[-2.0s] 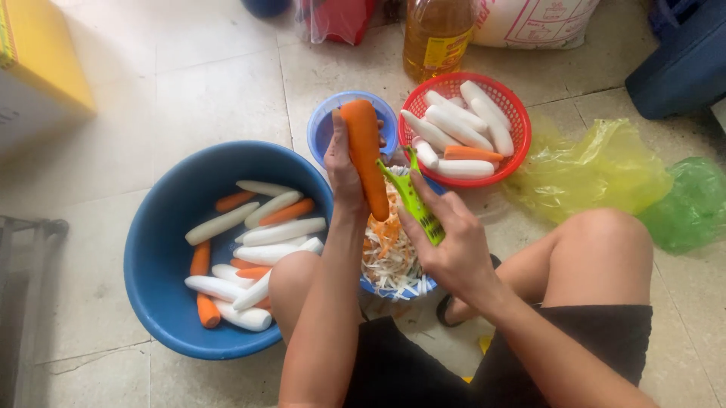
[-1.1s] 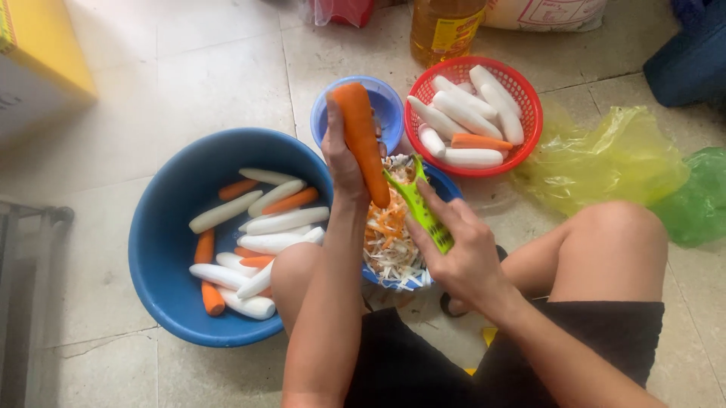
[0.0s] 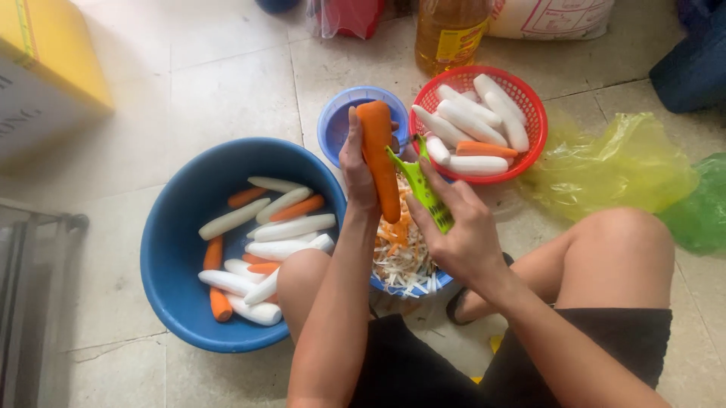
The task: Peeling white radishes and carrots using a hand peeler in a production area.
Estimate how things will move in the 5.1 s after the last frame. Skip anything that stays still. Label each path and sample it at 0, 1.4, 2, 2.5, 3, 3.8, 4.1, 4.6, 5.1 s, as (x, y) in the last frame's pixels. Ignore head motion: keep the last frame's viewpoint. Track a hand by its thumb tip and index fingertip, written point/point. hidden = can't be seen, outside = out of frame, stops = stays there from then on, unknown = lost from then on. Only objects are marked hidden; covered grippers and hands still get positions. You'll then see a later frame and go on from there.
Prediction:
green hand peeler: (420, 184) (408, 156) (409, 172) (397, 198) (410, 169) (420, 219) (408, 157) (416, 262) (412, 157)
large orange carrot: (380, 159) (387, 171) (378, 161) (370, 153) (377, 162) (354, 150) (382, 171) (350, 143) (385, 172)
left hand: (345, 118)/(385, 117) (359, 125)/(383, 106) (340, 117)/(380, 110) (343, 116)/(366, 96) (340, 115)/(380, 105) (303, 116)/(343, 92) (350, 123)/(385, 106) (313, 111)/(346, 93) (351, 123)/(392, 110)
right hand: (414, 208)/(424, 161) (400, 189)/(411, 138) (402, 199)/(411, 149) (398, 224)/(402, 173) (403, 196)/(414, 144) (415, 246)/(418, 197) (399, 182)/(412, 131) (412, 278)/(415, 232) (403, 182)/(417, 132)

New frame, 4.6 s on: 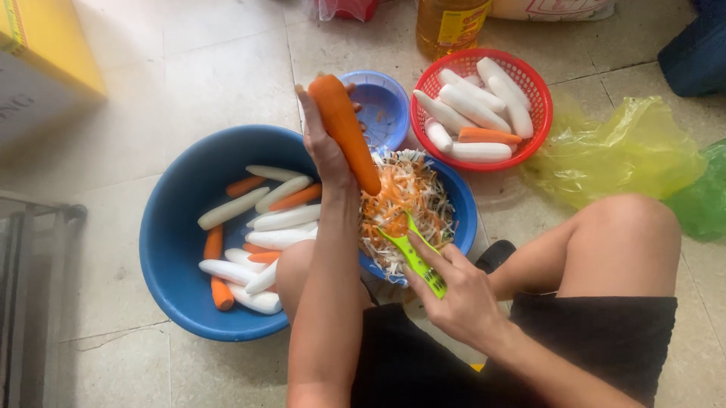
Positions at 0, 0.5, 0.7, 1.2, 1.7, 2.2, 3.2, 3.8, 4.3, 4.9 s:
green hand peeler: (414, 255) (410, 147) (412, 145) (430, 235) (409, 146) (423, 241) (431, 237) (438, 218) (418, 205) (421, 216)
large orange carrot: (346, 133) (382, 162) (383, 162) (349, 136) (384, 164) (340, 139) (340, 136) (247, 237) (304, 217) (304, 217)
thick white radish: (282, 193) (282, 193) (282, 193) (282, 193) (282, 193) (282, 193) (282, 193) (282, 193) (282, 193) (279, 170)
left hand: (306, 98)/(341, 80) (346, 111)/(389, 97) (353, 111)/(395, 99) (295, 103)/(350, 97) (354, 113)/(395, 109) (287, 103)/(341, 92) (300, 105)/(331, 90) (229, 197)/(238, 205) (260, 184)/(256, 188) (268, 165)/(247, 172)
right hand: (410, 271)/(413, 225) (401, 173)/(415, 120) (402, 170)/(418, 115) (419, 258)/(424, 213) (401, 172)/(415, 117) (414, 265)/(417, 219) (426, 259)/(430, 219) (434, 232)/(440, 204) (418, 220)/(421, 195) (424, 232)/(423, 206)

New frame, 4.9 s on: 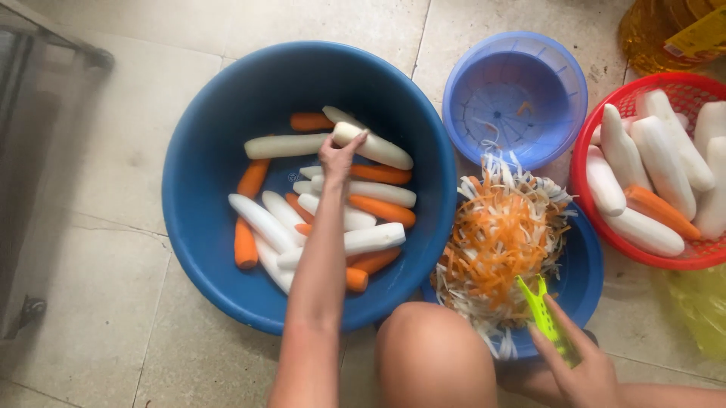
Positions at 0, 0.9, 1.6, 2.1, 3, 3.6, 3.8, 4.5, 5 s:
green hand peeler: (541, 313) outside outside outside outside outside outside outside outside
thick white radish: (373, 146) (650, 322) (642, 298) (670, 369) (635, 312) (592, 253) (633, 309) (605, 241) (654, 351)
left hand: (367, 138)/(334, 130) (715, 264)/outside (674, 256)/outside outside (663, 260)/(721, 269) (596, 203)/(635, 200) (658, 263)/(714, 253) (612, 201)/(655, 195) (722, 324)/outside
right hand: (537, 338)/(549, 301) outside outside outside outside outside outside outside outside

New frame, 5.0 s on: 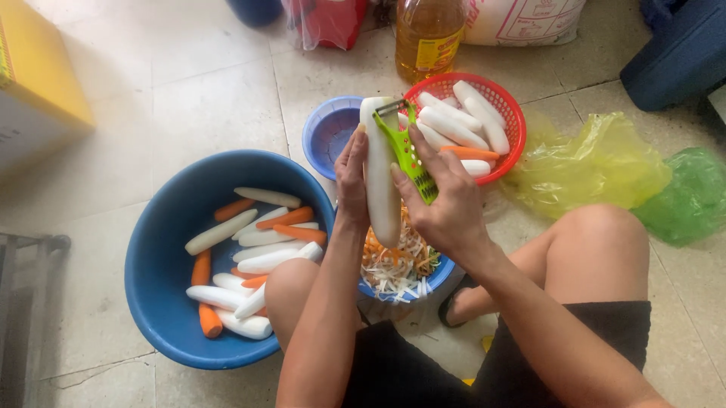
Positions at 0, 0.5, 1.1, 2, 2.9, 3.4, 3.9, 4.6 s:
green hand peeler: (405, 151) (407, 266) (408, 144) (406, 157) (409, 181) (407, 156) (412, 201) (407, 249)
thick white radish: (380, 171) (345, 144) (383, 172) (379, 169) (371, 164) (381, 168) (361, 156) (345, 145)
left hand: (355, 134)/(380, 121) (315, 116)/(342, 108) (362, 137)/(384, 127) (356, 133)/(380, 120) (341, 129)/(372, 117) (362, 136)/(376, 117) (330, 123)/(359, 116) (322, 118)/(344, 107)
right hand: (397, 177)/(412, 125) (404, 280)/(410, 232) (398, 171)/(414, 119) (397, 182)/(412, 130) (403, 205)/(413, 155) (398, 191)/(409, 135) (406, 225)/(415, 174) (401, 268)/(406, 219)

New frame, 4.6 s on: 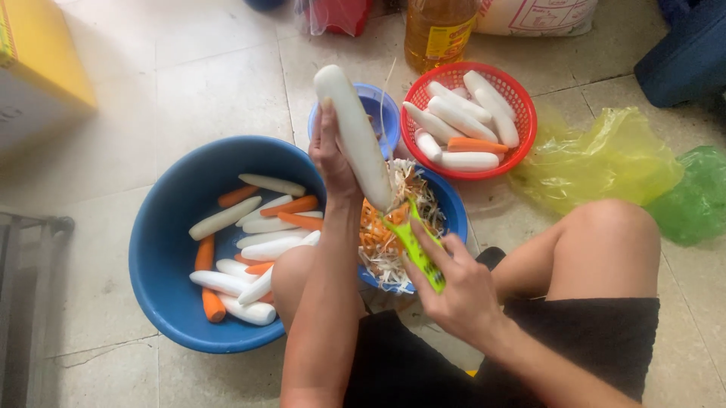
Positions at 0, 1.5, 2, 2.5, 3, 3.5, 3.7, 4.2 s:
green hand peeler: (414, 244) (416, 174) (417, 143) (423, 199) (419, 132) (429, 234) (419, 184) (410, 132)
thick white radish: (353, 136) (377, 153) (387, 159) (370, 147) (389, 165) (345, 134) (368, 148) (385, 161)
left hand: (331, 107)/(353, 96) (345, 117)/(376, 105) (369, 124)/(385, 104) (335, 109)/(371, 104) (370, 128)/(394, 117) (305, 109)/(337, 94) (335, 113)/(374, 111) (364, 125)/(390, 117)
right hand: (408, 262)/(414, 213) (408, 199)/(419, 147) (404, 181)/(418, 125) (415, 222)/(424, 172) (409, 157)/(427, 102) (420, 260)/(428, 214) (412, 208)/(422, 159) (402, 165)/(417, 110)

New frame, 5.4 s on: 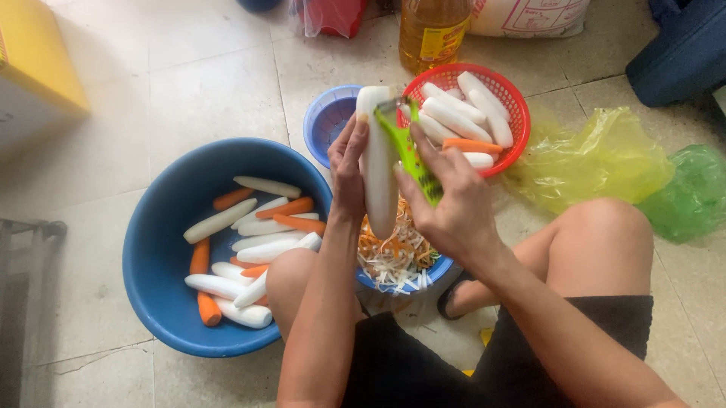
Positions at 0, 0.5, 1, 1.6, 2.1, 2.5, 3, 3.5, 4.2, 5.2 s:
green hand peeler: (408, 151) (421, 195) (409, 138) (416, 201) (412, 160) (432, 241) (431, 232) (418, 214) (420, 214) (378, 164)
thick white radish: (378, 162) (358, 149) (380, 167) (357, 152) (380, 160) (349, 149) (203, 196) (274, 228) (264, 221) (264, 221)
slender white radish: (268, 186) (268, 186) (268, 186) (268, 186) (268, 186) (268, 186) (268, 186) (268, 186) (260, 176) (350, 167)
left hand: (357, 121)/(376, 106) (320, 113)/(352, 102) (360, 128)/(383, 116) (319, 115)/(358, 108) (360, 121)/(382, 107) (309, 120)/(338, 108) (159, 180)/(189, 163) (292, 226)/(277, 203) (277, 188)/(270, 174) (318, 116)/(361, 107)
right hand: (399, 183)/(411, 129) (413, 217)/(423, 169) (399, 169)/(413, 115) (411, 224)/(418, 175) (406, 197)/(417, 143) (428, 263)/(435, 225) (427, 247)/(433, 220) (419, 229)/(421, 203) (420, 230)/(419, 201) (369, 191)/(376, 136)

